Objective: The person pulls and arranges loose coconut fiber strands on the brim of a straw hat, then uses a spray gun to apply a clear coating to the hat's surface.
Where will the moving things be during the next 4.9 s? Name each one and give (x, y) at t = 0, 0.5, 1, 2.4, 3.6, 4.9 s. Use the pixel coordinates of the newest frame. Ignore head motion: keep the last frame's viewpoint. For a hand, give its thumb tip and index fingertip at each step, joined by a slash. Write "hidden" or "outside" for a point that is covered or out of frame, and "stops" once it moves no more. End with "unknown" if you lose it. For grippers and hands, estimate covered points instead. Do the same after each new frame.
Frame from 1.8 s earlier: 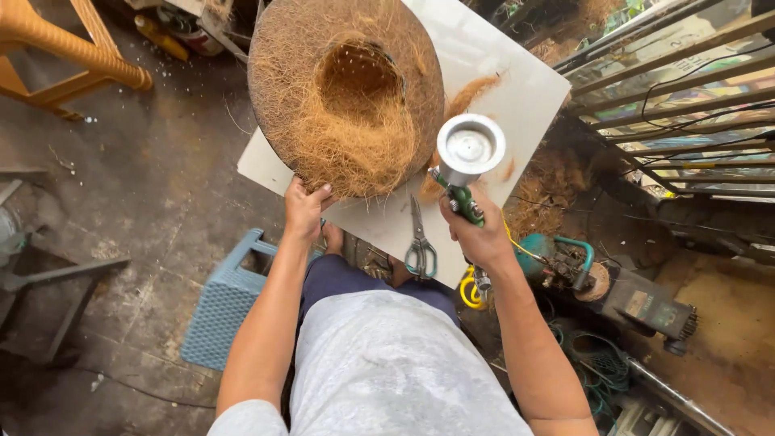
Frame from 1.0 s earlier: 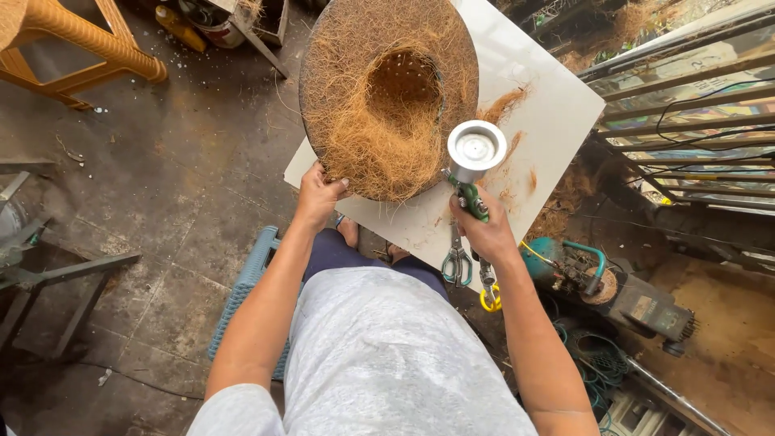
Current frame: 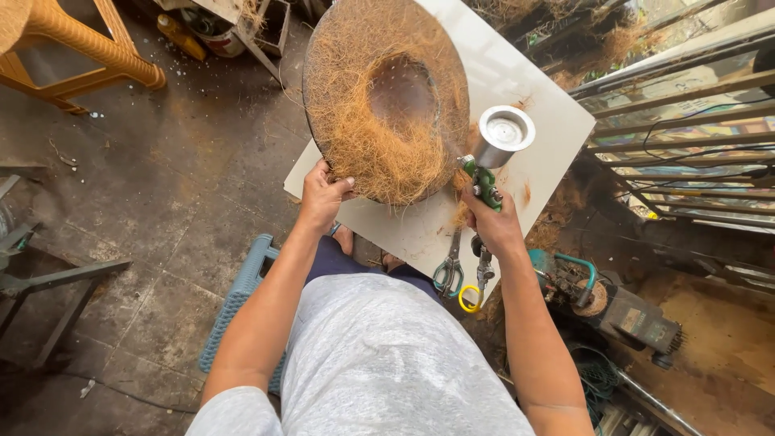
wide-brimmed hat covered in loose coconut fiber: (387, 97) (373, 96) (368, 95) (376, 110) outside outside
green spray gun with metal cup and yellow hose: (484, 172) (442, 165) (461, 163) (578, 299) (169, 79) (288, 63)
left hand: (353, 180)/(344, 161) (349, 188)/(340, 170) (361, 195)/(355, 186) (309, 137)/(312, 129) (124, 123)/(105, 108) (179, 118)/(171, 108)
right hand: (463, 190)/(468, 212) (428, 188)/(436, 202) (439, 182)/(445, 195) (554, 299)/(544, 297) (171, 122)/(184, 127) (270, 100)/(274, 105)

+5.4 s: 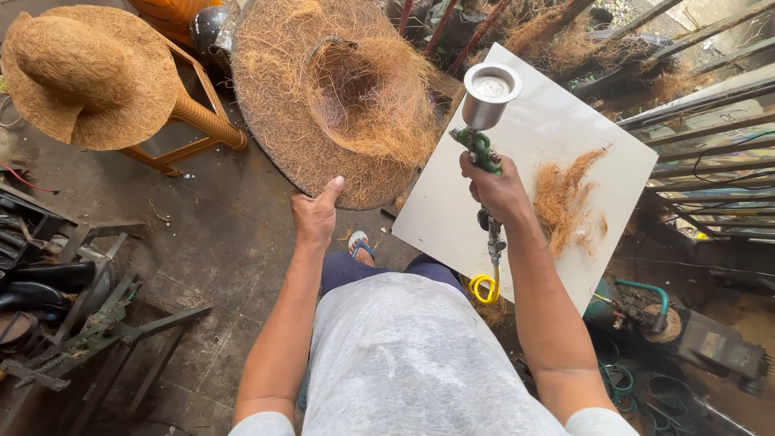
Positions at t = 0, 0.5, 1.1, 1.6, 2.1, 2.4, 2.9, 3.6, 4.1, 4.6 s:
wide-brimmed hat covered in loose coconut fiber: (335, 92) (323, 93) (339, 93) (349, 106) (352, 104) (357, 105) (362, 114) (352, 105) (355, 88) (343, 86)
green spray gun with metal cup and yellow hose: (477, 138) (459, 170) (428, 172) (458, 144) (479, 138) (456, 143) (455, 140) (488, 164) (426, 168) (458, 148)
left hand: (340, 187)/(330, 179) (336, 183)/(323, 174) (348, 191)/(342, 186) (351, 198)/(347, 196) (356, 198)/(351, 194) (356, 198)/(351, 194) (354, 204)/(346, 196) (364, 201)/(355, 195) (361, 197)/(356, 193) (358, 188)/(349, 183)
right hand: (459, 166)/(461, 173) (446, 196)/(451, 202) (423, 198)/(433, 206) (443, 165)/(453, 182) (458, 160)/(461, 173) (438, 168)/(442, 179) (434, 159)/(439, 178) (465, 177)/(463, 189) (413, 188)/(423, 198) (445, 166)/(449, 171)

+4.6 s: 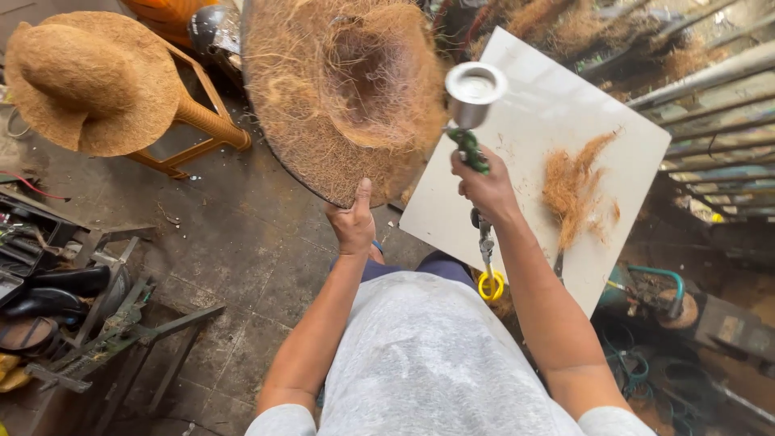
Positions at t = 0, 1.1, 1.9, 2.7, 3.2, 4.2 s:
wide-brimmed hat covered in loose coconut fiber: (345, 79) (349, 60) (485, 81) (388, 87) (395, 74) (388, 83)
green spray gun with metal cup and yellow hose: (465, 137) (502, 116) (625, 130) (570, 114) (476, 113) (481, 131)
left hand: (364, 182)/(355, 177) (403, 184)/(383, 170) (396, 140)/(403, 132) (401, 197)/(395, 184) (382, 197)/(387, 194) (372, 198)/(387, 189)
right hand: (452, 157)/(457, 161) (469, 137)/(493, 120) (579, 141)/(610, 128) (541, 130)/(537, 129) (458, 137)/(470, 150) (468, 153)/(482, 163)

